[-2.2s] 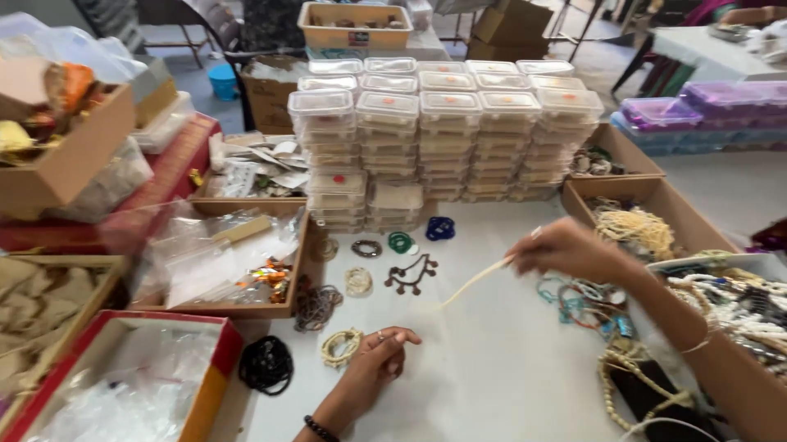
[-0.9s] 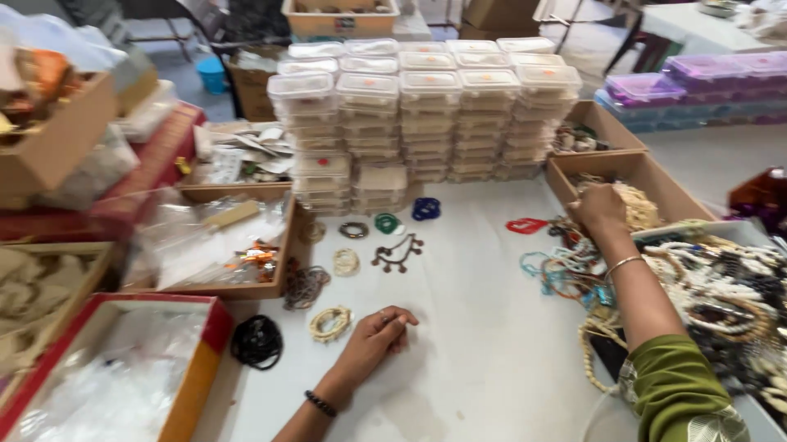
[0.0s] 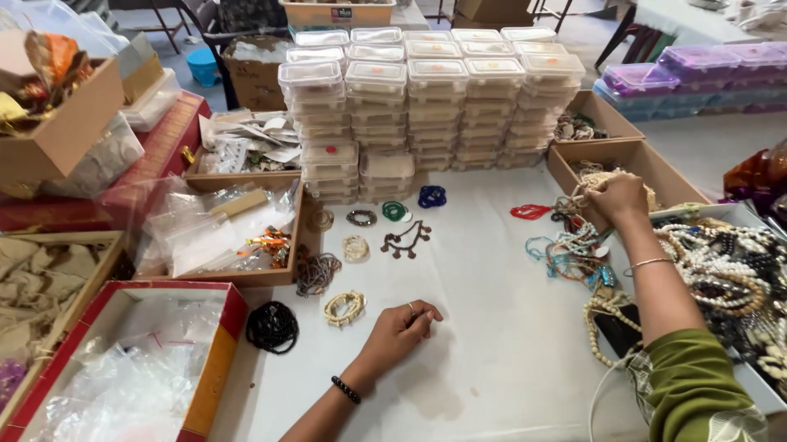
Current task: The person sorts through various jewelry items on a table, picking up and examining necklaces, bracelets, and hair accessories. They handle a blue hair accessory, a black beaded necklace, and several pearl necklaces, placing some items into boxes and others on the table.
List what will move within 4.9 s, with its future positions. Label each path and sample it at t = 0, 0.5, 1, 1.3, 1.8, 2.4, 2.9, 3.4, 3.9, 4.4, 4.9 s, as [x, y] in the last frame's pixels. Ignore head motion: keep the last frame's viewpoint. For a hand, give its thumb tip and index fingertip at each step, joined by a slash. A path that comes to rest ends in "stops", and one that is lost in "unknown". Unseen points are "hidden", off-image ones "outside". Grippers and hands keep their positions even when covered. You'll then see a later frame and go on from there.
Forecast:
cream beaded necklace: [588, 187] [588, 182] [624, 139] [603, 172] [579, 122] [409, 298] [438, 281] [465, 304] [458, 313] [425, 277] [455, 312]
red bead strand: [530, 211] [530, 211] [581, 194] [580, 212] stops
left hand: [430, 314]/[438, 320] [431, 311]/[439, 317] [435, 314]/[444, 322] [435, 316]/[443, 324] [435, 315]/[443, 317] [425, 306]/[423, 275] [378, 282]/[394, 286] [451, 354]/[450, 313] [409, 307]/[440, 306] [359, 282]/[397, 254] [441, 326]/[460, 321]
right hand: [585, 194]/[599, 190] [589, 173]/[593, 165] [642, 115]/[638, 116] [617, 168]/[606, 157] [603, 73]/[603, 71] [417, 343]/[429, 316] [476, 265]/[469, 280] [475, 327]/[471, 343] [468, 307]/[463, 297] [461, 278]/[451, 284] [463, 306]/[453, 295]

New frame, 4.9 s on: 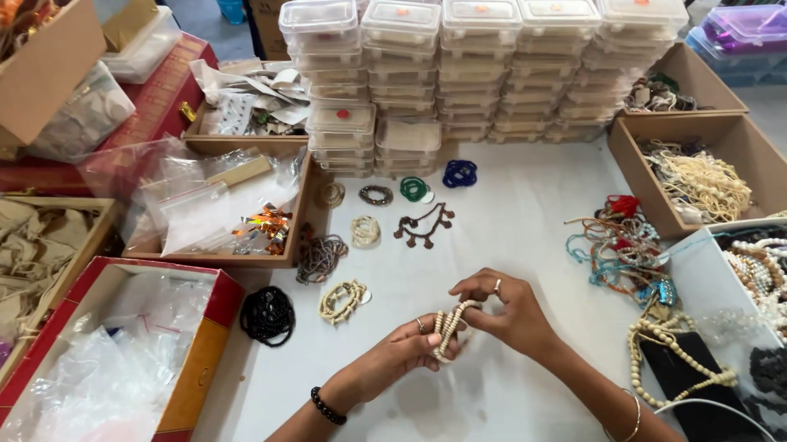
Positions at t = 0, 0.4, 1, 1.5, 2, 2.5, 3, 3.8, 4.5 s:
cream beaded necklace: [450, 329] [439, 330] [407, 271] [406, 278] [386, 272] stops
bunch of thin cream bead strands: [705, 184] [705, 184] [705, 184] [705, 184] [701, 183] [698, 181] [745, 168] [764, 167] [780, 149]
left hand: [437, 336]/[461, 328] [425, 315]/[459, 325] [413, 296]/[404, 275] [410, 311]/[399, 285] [458, 331]/[461, 292] [444, 331]/[448, 305] [452, 341]/[458, 332] [452, 339]/[461, 329] [454, 338]/[462, 328]
right hand: [467, 311]/[456, 297] [469, 309]/[450, 285] [469, 298]/[455, 288] [490, 289]/[472, 282] [659, 151]/[664, 133] [763, 130]/[766, 135] outside outside outside

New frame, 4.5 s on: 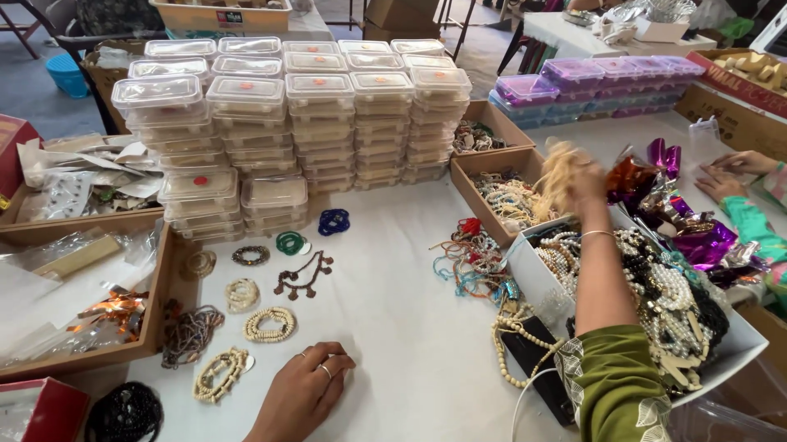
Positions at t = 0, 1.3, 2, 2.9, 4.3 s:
bunch of thin cream bead strands: [559, 176] [466, 211] [292, 363] [358, 409] [365, 377]
white bead strand: hidden [451, 328] outside [412, 311] hidden
left hand: [341, 378]/[348, 366] [353, 379]/[334, 314] [277, 330]/[294, 330] [368, 405]/[372, 351] [353, 397]/[358, 355]
right hand: [570, 158]/[568, 167] [456, 176]/[446, 180] outside/[342, 412] [417, 325]/[401, 316] [494, 187]/[495, 184]

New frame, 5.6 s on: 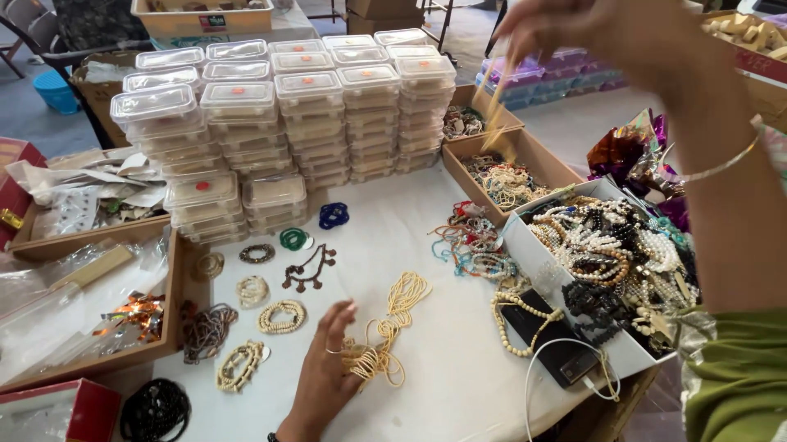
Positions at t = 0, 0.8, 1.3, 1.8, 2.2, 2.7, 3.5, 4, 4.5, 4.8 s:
bunch of thin cream bead strands: [379, 352] [372, 360] [372, 360] [372, 360] [372, 360] [377, 359] [362, 361] [377, 363] [384, 350] [379, 336]
long cream seed-bead necklace: [497, 110] [552, 102] [419, 171] [357, 340] [384, 308] hidden hidden hidden hidden hidden
ivory bead necklace with knot: hidden [530, 180] [359, 299] [383, 295] [387, 294] [356, 284] [390, 311] [386, 309] [346, 314] [397, 235]
left hand: [375, 360]/[357, 307] [372, 369]/[369, 305] [366, 366]/[341, 307] [375, 371]/[337, 300] [366, 383]/[386, 333] [369, 382]/[379, 345] [330, 388]/[355, 333] [338, 384]/[371, 353] [371, 384]/[379, 344] [381, 381]/[381, 346]
right hand: [517, 35]/[511, 36] [583, 17]/[576, 24] [488, 100]/[450, 90] [377, 290]/[354, 288] [402, 280]/[401, 277] [415, 221]/[413, 215] [431, 270]/[414, 261] [414, 267]/[406, 259] [430, 223]/[420, 214] [477, 143]/[469, 137]

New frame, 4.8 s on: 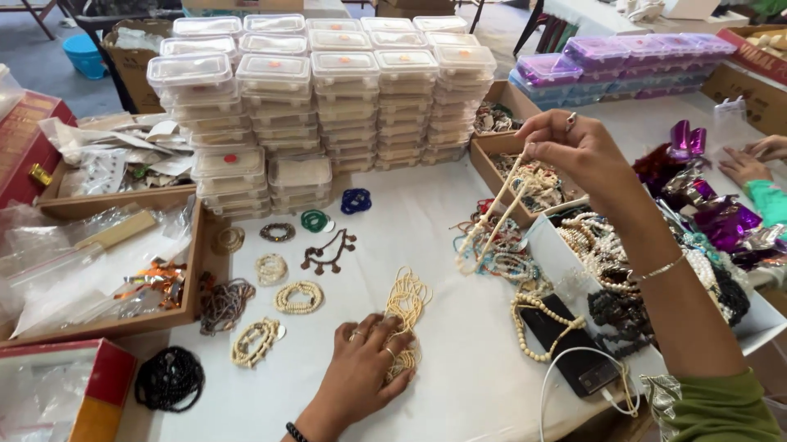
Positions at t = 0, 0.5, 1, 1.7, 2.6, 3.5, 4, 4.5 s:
bunch of thin cream bead strands: [403, 325] [403, 325] [403, 325] [403, 325] [403, 325] [403, 325] [376, 322] [375, 346]
ivory bead necklace with knot: [492, 221] [444, 249] stops
cream seed-bead strand: hidden [517, 176] [562, 110] [460, 255] hidden hidden hidden hidden
cream seed-bead strand: hidden hidden hidden hidden [520, 129] [392, 304] [402, 320] hidden
left hand: [407, 373]/[409, 339] [405, 369]/[404, 339] [407, 364]/[407, 335] [405, 361]/[369, 293] [395, 335]/[399, 320] outside unknown
right hand: [532, 143]/[524, 136] [524, 181]/[512, 176] [607, 55]/[600, 57] [528, 129]/[503, 124] [542, 106]/[538, 103] [396, 270]/[390, 255] [398, 327]/[381, 298] [449, 236]/[425, 220]

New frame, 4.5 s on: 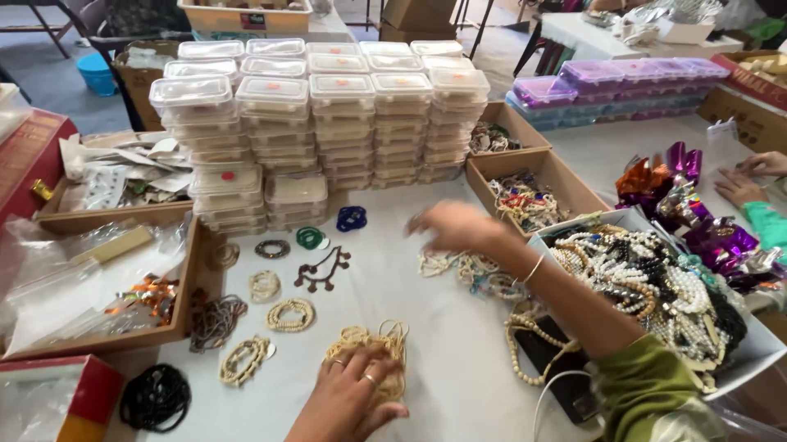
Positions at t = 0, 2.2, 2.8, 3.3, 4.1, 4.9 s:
bunch of thin cream bead strands: [366, 359] hidden [452, 280] [452, 280] [452, 280] [337, 410]
tangled bunch of multicolored necklaces: [526, 200] [608, 145] [622, 137] [619, 144] [549, 200] [515, 207]
small cream bead strand: hidden hidden [614, 132] [559, 131] [523, 185] hidden
right hand: [439, 248]/[416, 233] [632, 125]/[616, 121] [622, 127]/[618, 133] [639, 124]/[637, 118] [552, 180]/[553, 164] [367, 315]/[357, 296]

